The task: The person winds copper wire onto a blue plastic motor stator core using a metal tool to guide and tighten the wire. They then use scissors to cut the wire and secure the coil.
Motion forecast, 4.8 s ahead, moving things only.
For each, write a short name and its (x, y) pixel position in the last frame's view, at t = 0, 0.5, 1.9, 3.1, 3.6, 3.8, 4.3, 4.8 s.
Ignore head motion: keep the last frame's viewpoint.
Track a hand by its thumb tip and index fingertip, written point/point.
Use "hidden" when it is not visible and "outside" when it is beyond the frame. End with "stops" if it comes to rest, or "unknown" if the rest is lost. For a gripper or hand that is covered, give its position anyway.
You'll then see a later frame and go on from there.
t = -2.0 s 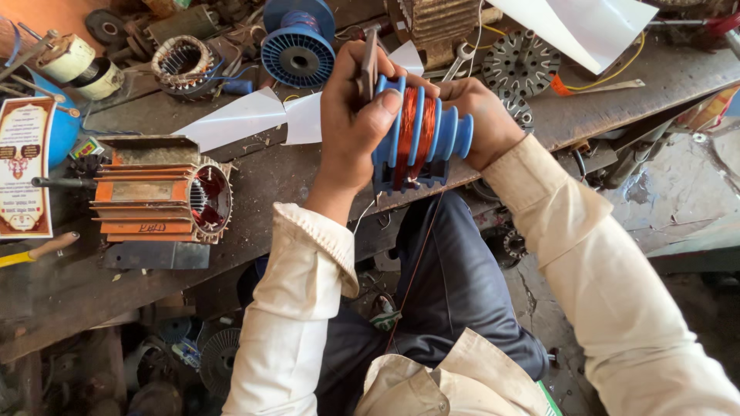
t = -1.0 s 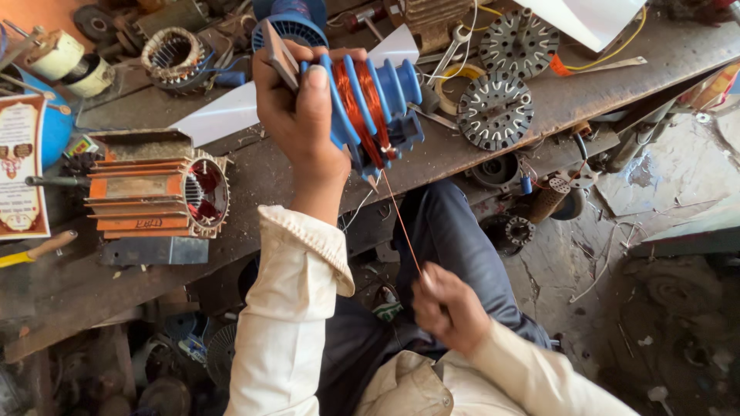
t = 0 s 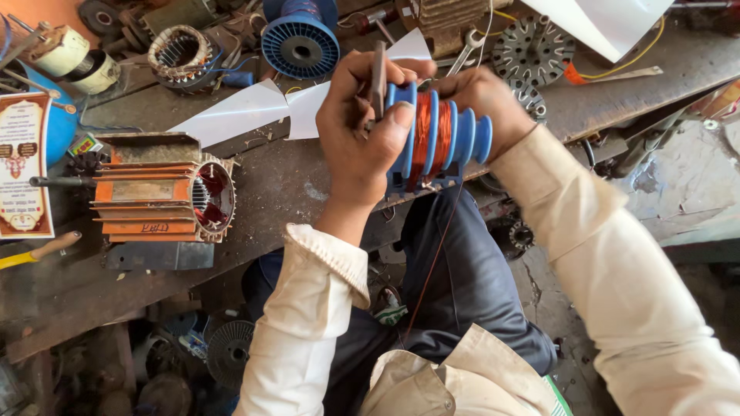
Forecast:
blue stepped winding form with copper coils: (430, 136) (423, 131) (450, 150) (460, 132) (434, 130) (411, 126) (372, 72) (388, 52)
thin copper wire strand: (432, 263) hidden (431, 247) hidden hidden hidden hidden hidden
left hand: (409, 106)/(395, 84) (391, 105)/(382, 83) (424, 127)/(413, 103) (435, 108)/(422, 70) (401, 70)/(399, 48) (385, 12)/(374, 56) outside outside
right hand: (431, 110)/(420, 112) (418, 183)/(414, 187) (420, 114)/(393, 104) (456, 76)/(453, 56) (433, 116)/(425, 114) (432, 116)/(425, 122) (398, 115)/(390, 108) (396, 151)/(395, 153)

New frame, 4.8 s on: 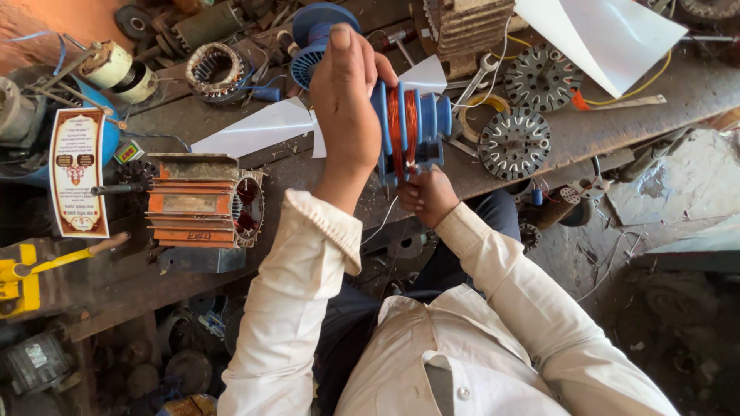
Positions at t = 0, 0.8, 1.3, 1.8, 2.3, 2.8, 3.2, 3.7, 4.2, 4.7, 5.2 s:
blue stepped winding form with copper coils: (406, 125) (424, 118) (460, 147) (458, 145) (431, 122) (451, 129) (457, 148) (428, 152) (418, 150) (390, 117) (452, 160)
thin copper wire strand: hidden hidden hidden hidden (419, 214) (429, 224) (441, 236) (435, 238) (430, 240) (425, 242) hidden
left hand: (334, 36)/(366, 74) (390, 33)/(391, 62) (454, 89)/(446, 100) (452, 85)/(443, 99) (398, 41)/(400, 68) (431, 64)/(421, 84) (452, 90)/(441, 105) (400, 93)/(396, 108) (380, 80)/(388, 98) (323, 34)/(337, 71) (434, 97)/(431, 107)
right hand: (406, 172)/(405, 175) (463, 245)/(462, 232) (442, 112)/(431, 110) (434, 136)/(425, 140) (432, 252)/(434, 265) (472, 210)/(465, 203) (460, 101)/(456, 88) (436, 132)/(419, 139) (425, 152)/(410, 166) (449, 310)/(448, 317) (459, 117)/(453, 105)

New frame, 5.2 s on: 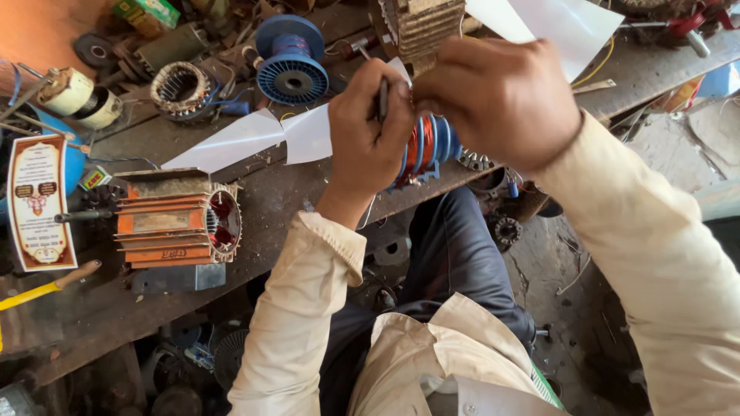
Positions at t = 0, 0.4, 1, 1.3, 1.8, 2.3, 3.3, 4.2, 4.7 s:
blue stepped winding form with copper coils: (424, 143) (437, 158) (411, 145) (409, 133) (427, 128) (438, 151) (422, 118) (466, 134) (440, 122)
thin copper wire strand: hidden hidden hidden (403, 224) hidden hidden (429, 234) hidden hidden
left hand: (403, 82)/(401, 94) (424, 106)/(420, 113) (379, 81)/(378, 96) (371, 63)/(373, 84) (397, 62)/(390, 78) (416, 99)/(411, 108) (385, 51)/(383, 73) (446, 89)/(442, 94) (411, 71)/(409, 90)
right hand: (428, 101)/(421, 89) (423, 125)/(418, 126) (400, 174)/(396, 193) (415, 264)/(417, 283) (456, 298)/(441, 275) (430, 94)/(426, 94) (453, 307)/(439, 305) (421, 137)/(414, 128) (405, 197)/(409, 212)

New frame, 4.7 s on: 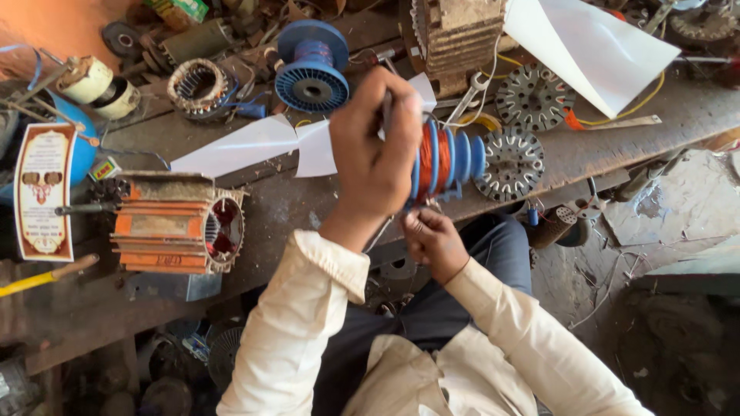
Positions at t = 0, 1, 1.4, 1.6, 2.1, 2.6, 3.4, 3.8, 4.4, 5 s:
blue stepped winding form with copper coils: (439, 159) (467, 214) (442, 192) (424, 187) (420, 157) (461, 172) (472, 200) (471, 197) (456, 169) (471, 175)
thin copper wire strand: hidden hidden hidden hidden (428, 254) (438, 267) (467, 303) (438, 269) (415, 242) hidden
left hand: (409, 102)/(407, 121) (452, 164)/(440, 165) (425, 146)/(415, 152) (400, 135)/(396, 146) (381, 85)/(383, 105) (441, 98)/(427, 114) (467, 150)/(449, 158) (471, 150)/(447, 155) (447, 99)/(433, 113) (454, 109)/(437, 124)
right hand: (409, 219)/(412, 235) (452, 143)/(443, 129) (428, 161)/(420, 155) (421, 169)/(416, 157) (442, 321)/(435, 324) (485, 322)/(471, 310) (477, 105)/(483, 92) (416, 161)/(420, 129) (429, 283)/(435, 298) (522, 217)/(491, 216)

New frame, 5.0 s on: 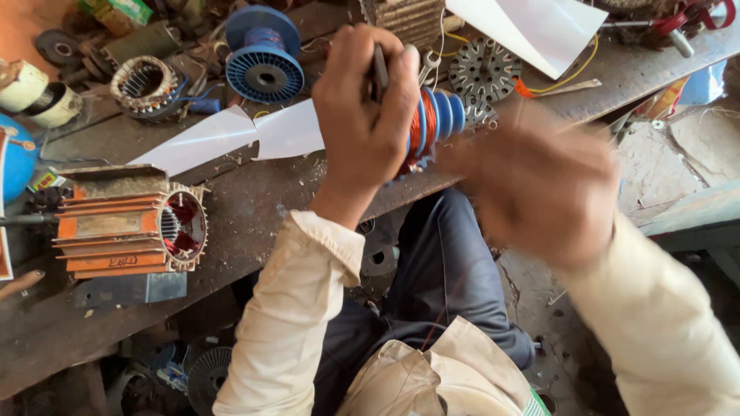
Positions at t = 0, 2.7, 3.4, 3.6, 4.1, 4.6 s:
blue stepped winding form with copper coils: (430, 121) (386, 104) (410, 141) (404, 136) (412, 133) (402, 139)
left hand: (406, 52)/(392, 72) (354, 63)/(349, 77) (387, 107)/(392, 95) (382, 98)/(388, 96) (385, 99)/(392, 83) (386, 85)/(388, 91)
right hand: (481, 154)/(452, 152) (454, 326)/(442, 304) (461, 72)/(451, 58) (489, 115)/(470, 96) (420, 47)/(418, 40) (412, 127)/(399, 118)

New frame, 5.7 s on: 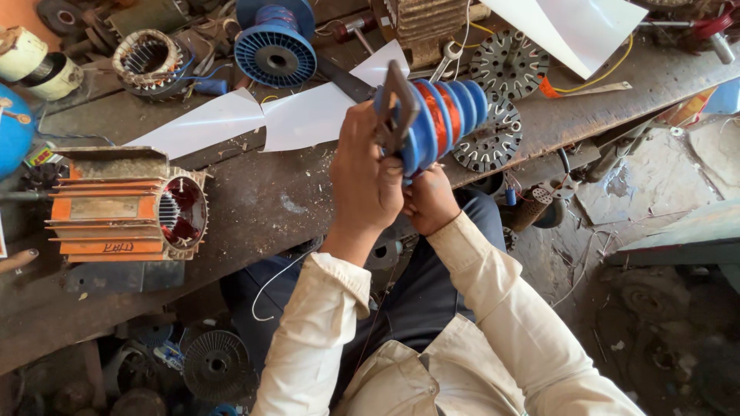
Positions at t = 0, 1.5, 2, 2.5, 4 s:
blue stepped winding form with copper coils: (430, 118) (403, 99) (434, 140) (437, 120) (440, 128)
thin copper wire strand: hidden (408, 240) hidden hidden (420, 256)
left hand: (391, 163)/(386, 98) (352, 125)/(374, 79) (384, 158)/(405, 113) (407, 160)/(391, 56) (424, 53)/(424, 56)
right hand: (402, 158)/(396, 157) (423, 304)/(406, 324) (457, 80)/(458, 70) (435, 86)/(430, 81) (452, 326)/(437, 298)

